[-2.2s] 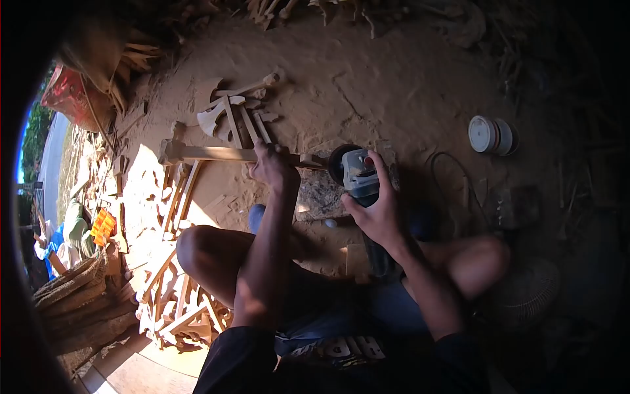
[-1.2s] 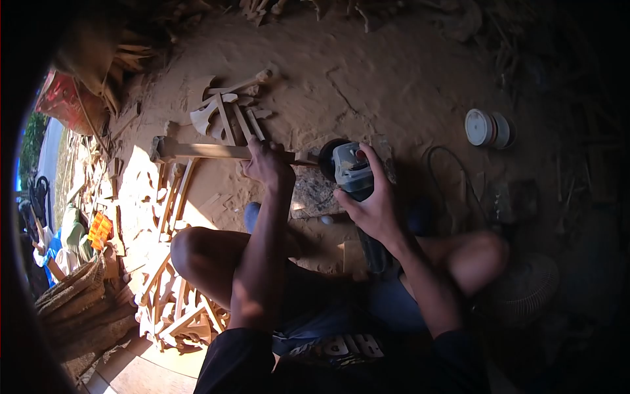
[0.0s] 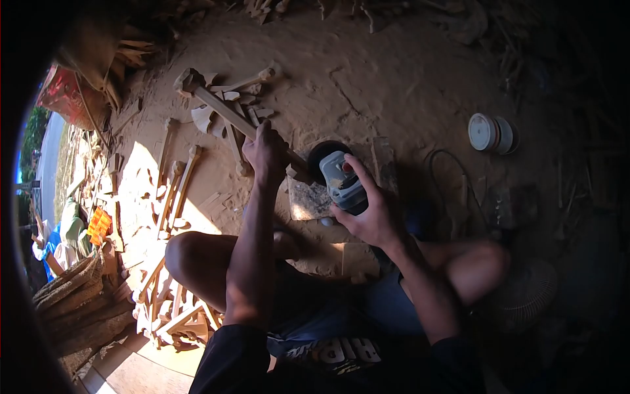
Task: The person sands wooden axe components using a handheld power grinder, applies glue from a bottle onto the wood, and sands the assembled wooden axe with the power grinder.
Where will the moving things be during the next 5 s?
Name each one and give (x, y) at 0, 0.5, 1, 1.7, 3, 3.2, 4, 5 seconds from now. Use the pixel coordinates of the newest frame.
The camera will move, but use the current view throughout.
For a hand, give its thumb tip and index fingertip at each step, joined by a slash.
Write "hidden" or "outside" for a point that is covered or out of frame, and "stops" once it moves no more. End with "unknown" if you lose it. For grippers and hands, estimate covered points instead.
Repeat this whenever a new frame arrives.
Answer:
wooden axe with knobbed handle: (251, 132) (249, 127) (247, 125) (248, 120) (290, 119) (320, 156) (359, 183) (357, 184)
handheld angle grinder: (354, 202) (343, 193) (348, 194) (349, 193) (484, 188) (496, 193) (354, 213) (342, 218)
left hand: (268, 121)/(265, 130) (268, 116)/(272, 130) (267, 119)/(265, 128) (270, 117)/(271, 132) (296, 128)/(306, 126) (324, 163)/(329, 157) (285, 192)/(285, 206) (291, 193)/(288, 201)
right hand: (337, 207)/(350, 154) (326, 197)/(334, 143) (336, 206)/(339, 151) (334, 202)/(340, 148) (470, 180)/(513, 150) (485, 182)/(525, 158) (337, 217)/(348, 175) (324, 216)/(335, 173)

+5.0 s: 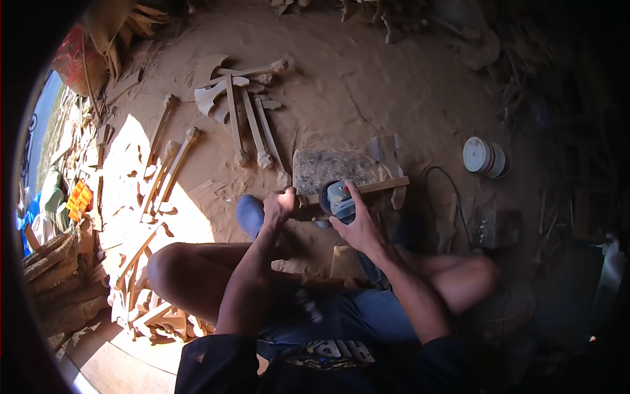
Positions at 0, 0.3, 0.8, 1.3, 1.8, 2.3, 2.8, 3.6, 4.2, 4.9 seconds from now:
wooden axe with knobbed handle: (360, 190) (350, 193) (355, 191) (350, 192) (359, 190) (377, 172) (335, 173) (334, 176) (334, 175) (325, 181)
handheld angle grinder: (352, 222) (383, 213) (420, 208) (398, 221) (431, 207) (496, 199) (428, 194) (321, 214) (328, 212) (381, 188)
left hand: (293, 191)/(288, 199) (293, 192)/(288, 201) (291, 192)/(287, 201) (289, 193)/(283, 200) (292, 188)/(284, 189) (319, 202)/(320, 195) (265, 192)/(268, 203) stops
right hand: (334, 218)/(350, 177) (365, 207)/(388, 173) (409, 191)/(433, 173) (383, 216)/(402, 186) (422, 190)/(448, 175) (498, 181)/(523, 175) (413, 185)/(440, 152) (302, 217)/(306, 176) (310, 213)/(316, 173) (366, 181)/(386, 147)

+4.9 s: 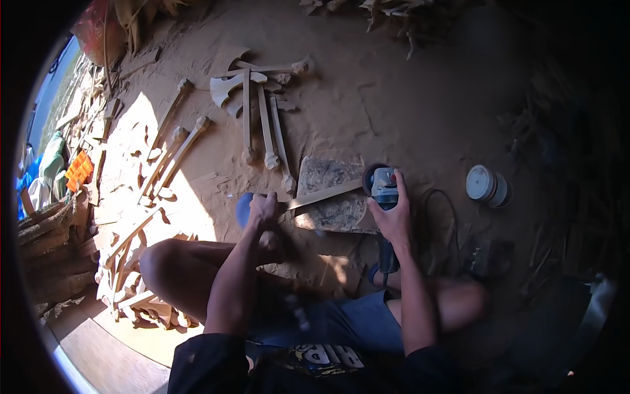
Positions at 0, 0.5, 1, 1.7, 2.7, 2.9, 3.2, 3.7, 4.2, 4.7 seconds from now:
wooden axe with knobbed handle: (330, 192) (357, 204) (346, 201) (339, 200) (338, 197) (339, 197) (356, 194) (366, 184) (340, 228) (341, 226)
handheld angle grinder: (386, 209) (358, 241) (402, 232) (401, 225) (407, 226) (404, 229) (427, 229) (485, 235) (427, 231) (379, 228)
left hand: (272, 193)/(268, 205) (288, 203)/(281, 211) (289, 204)/(279, 212) (284, 203)/(277, 208) (289, 201)/(278, 208) (296, 195)/(282, 209) (304, 190)/(292, 185) (362, 199)/(346, 197) (352, 235)/(349, 243) (350, 236)/(348, 242)
right hand: (373, 200)/(397, 169) (342, 241)/(361, 204) (392, 221)/(417, 198) (391, 215)/(414, 192) (397, 214)/(423, 194) (395, 219)/(421, 197) (425, 204)/(452, 198) (512, 229)/(503, 215) (414, 215)/(444, 197) (363, 221)/(396, 191)

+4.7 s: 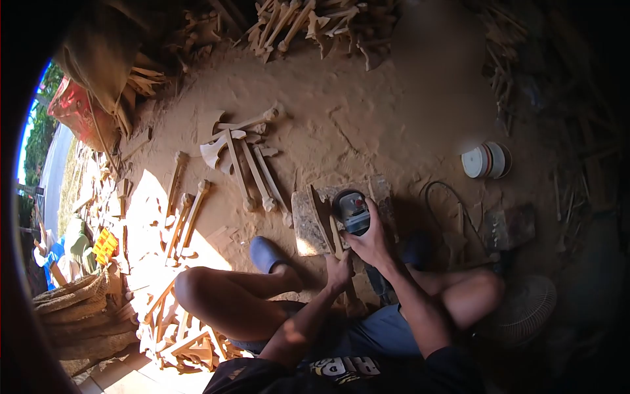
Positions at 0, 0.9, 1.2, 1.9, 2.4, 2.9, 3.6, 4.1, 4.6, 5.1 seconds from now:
wooden axe with knobbed handle: (338, 243) (339, 242) (338, 243) (335, 248) (296, 230) (294, 234) (302, 230) (300, 231) (302, 222) (299, 212)
handheld angle grinder: (362, 234) (354, 215) (360, 235) (411, 220) (400, 227) (373, 238) (374, 243) stops
left hand: (349, 251)/(348, 256) (349, 250)/(350, 259) (350, 250)/(352, 257) (296, 219)/(306, 221) (334, 214)/(338, 203) (334, 218)/(328, 211) (343, 216)/(328, 213) (341, 213)/(329, 210) (339, 220)/(334, 213) (343, 214)/(328, 219)
right hand: (345, 232)/(368, 196) (331, 209)/(354, 176) (346, 238)/(364, 201) (393, 212)/(426, 181) (379, 221)/(408, 186) (351, 235)/(371, 197) (351, 237)/(372, 199) (352, 235)/(374, 200) (355, 235)/(374, 198) (355, 239)/(369, 203)

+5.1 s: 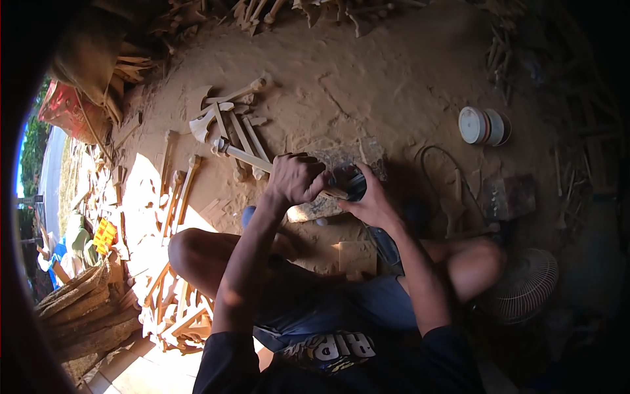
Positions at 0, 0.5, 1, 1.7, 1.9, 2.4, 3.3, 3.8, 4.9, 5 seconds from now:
wooden axe with knobbed handle: (281, 172) (287, 169) (288, 162) (288, 156) (297, 156) (335, 162) (345, 168) (343, 168) (305, 185) (302, 185)
handheld angle grinder: (364, 205) (364, 207) (356, 212) (349, 203) (357, 210) (361, 206) (377, 199) (408, 183) (334, 200) (332, 200)
left hand: (326, 173)/(313, 179) (292, 168)/(294, 157) (295, 174)/(294, 164) (300, 178)/(296, 170) (302, 178)/(305, 155) (314, 167)/(314, 152) (334, 169)/(348, 158) (326, 149)/(319, 153) (255, 139)/(261, 158) (256, 140)/(262, 158)
right hand: (342, 201)/(357, 163) (343, 207)/(357, 168) (336, 213)/(349, 171) (327, 206)/(339, 165) (338, 213)/(350, 171) (341, 209)/(352, 170) (353, 193)/(369, 161) (391, 166)/(417, 145) (318, 204)/(324, 163) (316, 204)/(321, 162)

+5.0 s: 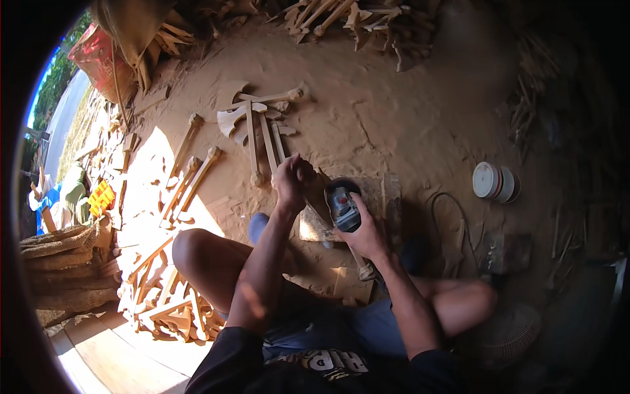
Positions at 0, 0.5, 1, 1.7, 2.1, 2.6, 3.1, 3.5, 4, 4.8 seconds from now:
wooden axe with knobbed handle: (330, 209) (327, 210) (329, 211) (313, 233) (284, 199) (265, 171) (271, 173) (280, 168) (280, 170) (287, 172)
handheld angle grinder: (354, 229) (354, 230) (384, 253) (443, 237) (430, 235) (370, 242) (351, 248) (351, 249) (353, 252) (356, 250)
left hand: (295, 153)/(297, 173) (301, 154)/(303, 177) (289, 156)/(294, 178) (311, 211)/(305, 217) (269, 181)/(271, 184) (281, 161)/(280, 171) (286, 162)/(288, 173) (296, 158)/(300, 169) (299, 161)/(301, 172) (305, 161)/(305, 174)
right hand: (338, 229)/(352, 191) (336, 230)/(349, 194) (367, 257)/(385, 222) (428, 227)/(460, 201) (436, 218)/(439, 200) (355, 236)/(389, 212) (335, 243)/(367, 222) (334, 245)/(366, 226) (336, 248)/(369, 230) (340, 245)/(369, 228)

